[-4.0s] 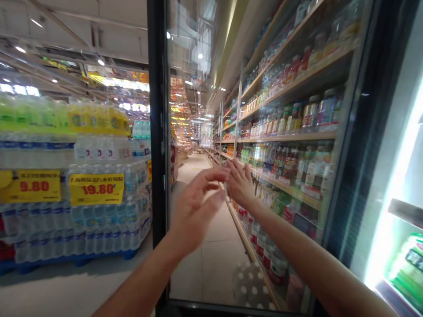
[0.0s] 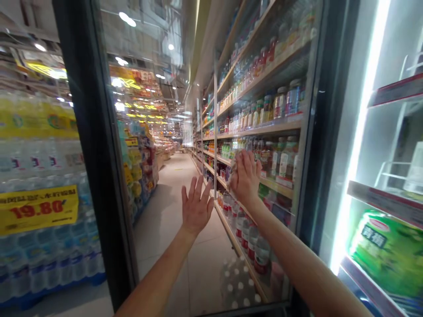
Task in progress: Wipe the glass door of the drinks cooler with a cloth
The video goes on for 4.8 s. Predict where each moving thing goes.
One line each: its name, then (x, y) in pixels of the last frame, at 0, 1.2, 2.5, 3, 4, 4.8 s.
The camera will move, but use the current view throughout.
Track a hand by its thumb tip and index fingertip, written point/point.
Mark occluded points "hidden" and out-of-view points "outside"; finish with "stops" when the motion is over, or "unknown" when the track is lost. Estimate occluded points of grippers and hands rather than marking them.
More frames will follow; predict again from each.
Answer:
crumpled whitish cloth: (237, 170) (224, 180) (176, 173) (204, 178) (197, 168) (209, 166)
left hand: (212, 197)/(212, 183) (224, 188)/(226, 179) (188, 182)/(186, 168) (209, 187)/(209, 174) (206, 178)/(204, 166) (217, 176)/(216, 163)

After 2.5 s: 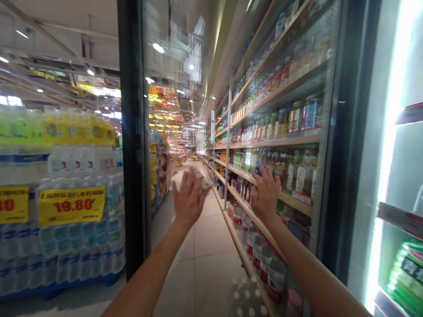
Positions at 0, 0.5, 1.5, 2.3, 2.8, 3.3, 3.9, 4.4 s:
crumpled whitish cloth: (195, 181) (220, 188) (214, 178) (225, 177) (226, 183) (223, 186) (229, 183) (227, 172)
left hand: (206, 191)/(204, 178) (225, 196)/(225, 184) (222, 188)/(221, 176) (233, 187)/(232, 174) (230, 195)/(232, 183) (228, 198)/(229, 186) (233, 196)/(235, 184) (234, 181)/(233, 168)
right hand: (253, 187)/(252, 174) (253, 187)/(251, 174) (252, 187)/(251, 175) (253, 191)/(252, 174) (252, 191)/(251, 175) (251, 189)/(248, 176) (241, 179)/(239, 163) (242, 181)/(241, 164)

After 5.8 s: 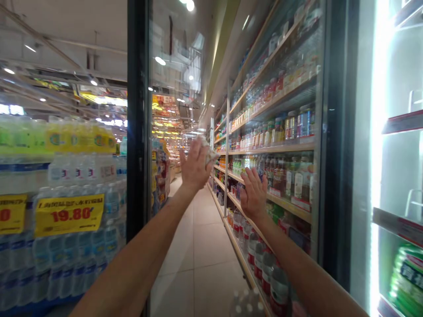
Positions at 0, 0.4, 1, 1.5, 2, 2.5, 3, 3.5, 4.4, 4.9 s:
crumpled whitish cloth: (204, 153) (212, 176) (200, 194) (177, 198) (169, 201) (190, 189) (210, 187) (210, 190) (236, 182) (242, 180)
left hand: (214, 160)/(210, 147) (218, 187)/(218, 174) (207, 204)/(204, 191) (187, 205)/(181, 191) (179, 205)/(170, 192) (204, 198)/(201, 184) (215, 198)/(214, 185) (212, 206)/(204, 184) (190, 200)/(186, 184) (190, 200)/(186, 184)
right hand: (242, 188)/(241, 173) (242, 188)/(240, 174) (243, 188)/(239, 175) (242, 188)/(239, 177) (242, 188)/(239, 178) (244, 188)/(239, 179) (243, 193)/(241, 178) (216, 202)/(209, 186) (235, 187)/(231, 175) (238, 185)/(236, 172)

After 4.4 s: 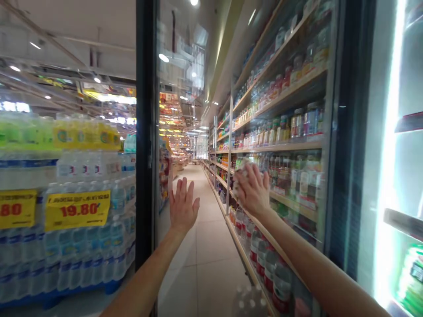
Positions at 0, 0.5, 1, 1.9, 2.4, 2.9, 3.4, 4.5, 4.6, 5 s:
crumpled whitish cloth: (243, 180) (249, 179) (259, 161) (286, 158) (234, 175) (255, 189) (241, 200) (234, 216) (260, 204) (240, 215)
left hand: (197, 198)/(193, 182) (196, 197)/(193, 181) (203, 179)/(198, 163) (206, 175)/(201, 159) (205, 179)/(201, 163) (208, 192)/(205, 176) (211, 199)/(207, 183) (210, 200)/(208, 185) (210, 201)/(208, 185) (213, 204)/(209, 188)
right hand: (242, 186)/(238, 173) (245, 184)/(243, 170) (255, 164)/(257, 148) (280, 155)/(283, 140) (236, 182)/(227, 170) (254, 193)/(250, 180) (240, 204)/(234, 192) (235, 222)/(229, 212) (257, 210)/(253, 197) (239, 220)/(233, 209)

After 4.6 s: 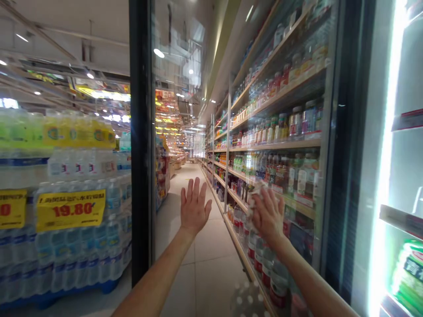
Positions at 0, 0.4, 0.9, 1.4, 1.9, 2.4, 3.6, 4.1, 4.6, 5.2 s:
crumpled whitish cloth: (258, 202) (238, 213) (235, 218) (247, 216) (272, 223) (292, 228) (212, 248) (193, 230) (180, 195) (178, 167)
left hand: (208, 199)/(206, 183) (211, 203)/(207, 186) (211, 206)/(210, 191) (214, 216)/(221, 202) (217, 225)/(223, 210) (222, 236)/(224, 220) (185, 241)/(187, 224) (174, 235)/(174, 218) (164, 225)/(160, 208) (170, 211)/(168, 193)
right hand: (255, 208)/(252, 195) (237, 218)/(231, 207) (235, 225)/(228, 214) (248, 223)/(244, 208) (269, 229)/(268, 213) (285, 233)/(287, 216) (214, 257)/(206, 247) (192, 245)/(185, 232) (176, 212)/(170, 199) (174, 179)/(166, 166)

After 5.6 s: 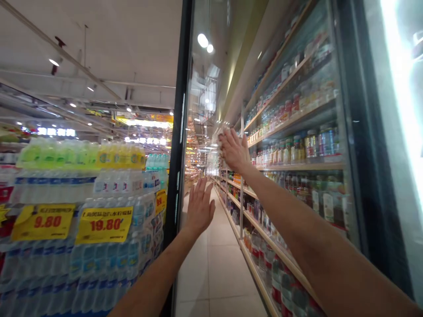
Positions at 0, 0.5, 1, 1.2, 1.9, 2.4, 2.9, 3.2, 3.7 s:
crumpled whitish cloth: (225, 140) (259, 140) (326, 148) (279, 148) (313, 159) (318, 184) (296, 186) (288, 195) (303, 206)
left hand: (211, 199)/(213, 182) (226, 170)/(223, 157) (243, 168)/(239, 153) unknown
right hand: (223, 146)/(219, 135) (258, 145)/(259, 131) (320, 148)/(329, 135) (280, 153)/(278, 139) (307, 160)/(306, 145) (314, 181)/(316, 165) (294, 188)/(291, 171) (288, 204)/(283, 188) (301, 216)/(300, 198)

